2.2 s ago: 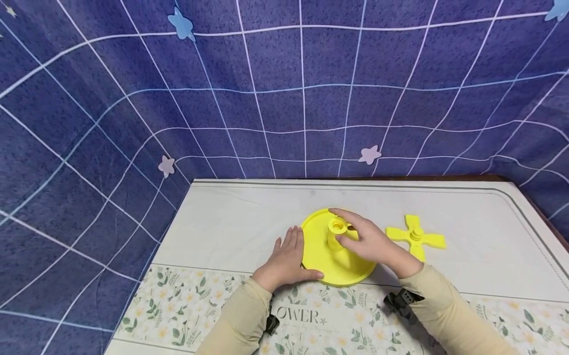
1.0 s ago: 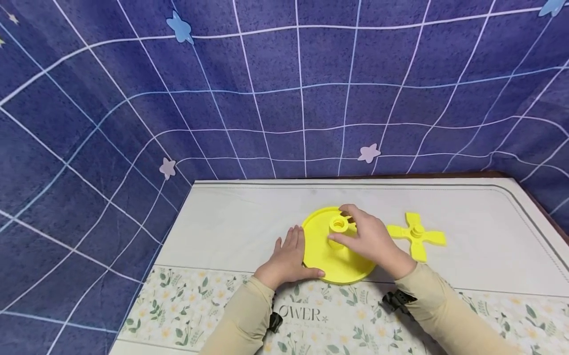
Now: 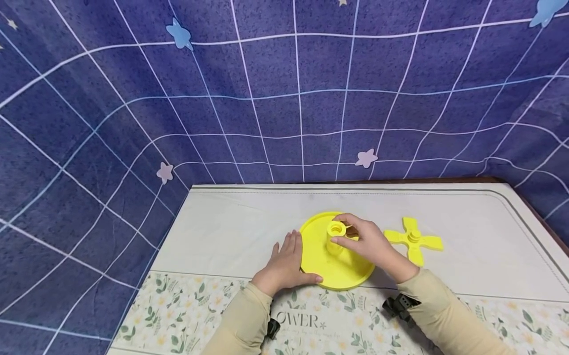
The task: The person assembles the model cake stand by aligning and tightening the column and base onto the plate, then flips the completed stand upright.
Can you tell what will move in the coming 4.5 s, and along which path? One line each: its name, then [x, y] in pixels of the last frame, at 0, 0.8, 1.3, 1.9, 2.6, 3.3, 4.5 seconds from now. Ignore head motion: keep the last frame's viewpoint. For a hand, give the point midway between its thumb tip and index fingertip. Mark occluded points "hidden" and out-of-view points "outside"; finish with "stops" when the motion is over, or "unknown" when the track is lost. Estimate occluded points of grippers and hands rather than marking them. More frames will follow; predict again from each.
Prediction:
right hand: [326, 229] [327, 227] [327, 230] [329, 224] [329, 228] [330, 227] [428, 244]

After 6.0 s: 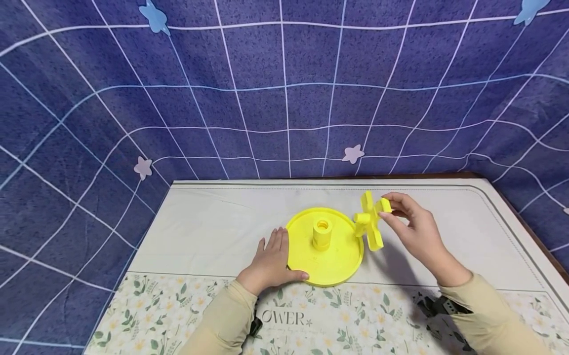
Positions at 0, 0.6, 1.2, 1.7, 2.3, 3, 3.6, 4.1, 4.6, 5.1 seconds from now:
yellow cross-shaped base: [371, 219] [333, 207] [319, 209] [322, 216] [320, 222] stops
right hand: [376, 205] [328, 206] [308, 225] [300, 236] [321, 204] [343, 218] [335, 241] [342, 230] [343, 213] [343, 236]

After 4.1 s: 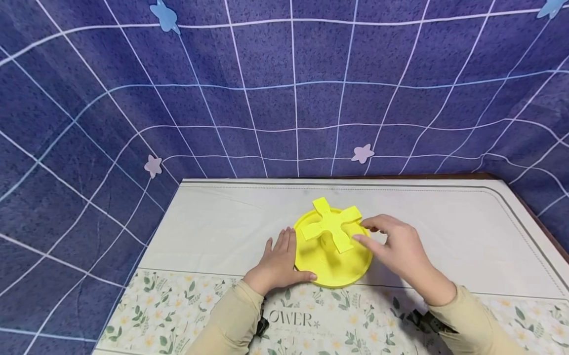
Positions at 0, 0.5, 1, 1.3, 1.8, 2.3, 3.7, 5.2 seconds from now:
right hand: [351, 231] [352, 214] [352, 237] [345, 243] [345, 239] [351, 208] [347, 242] [338, 241]

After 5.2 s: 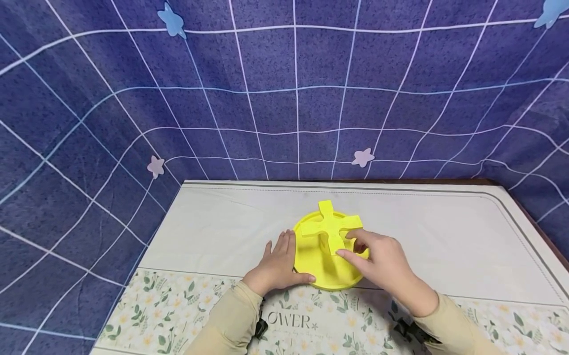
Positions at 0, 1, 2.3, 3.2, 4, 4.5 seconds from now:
right hand: [337, 243] [353, 225] [338, 253] [337, 253] [356, 255] [356, 255]

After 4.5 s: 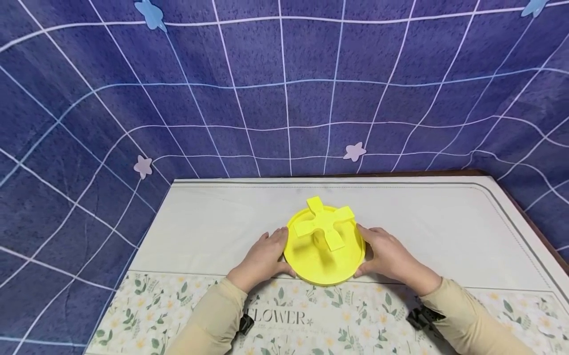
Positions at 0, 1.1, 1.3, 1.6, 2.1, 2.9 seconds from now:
yellow threaded column: [321, 240] [323, 237] [324, 236] [326, 233] stops
yellow cross-shaped base: [325, 221] [327, 214] [326, 210] [327, 203] stops
right hand: [349, 250] [352, 251] [354, 250] [360, 247] [368, 248] [371, 249]

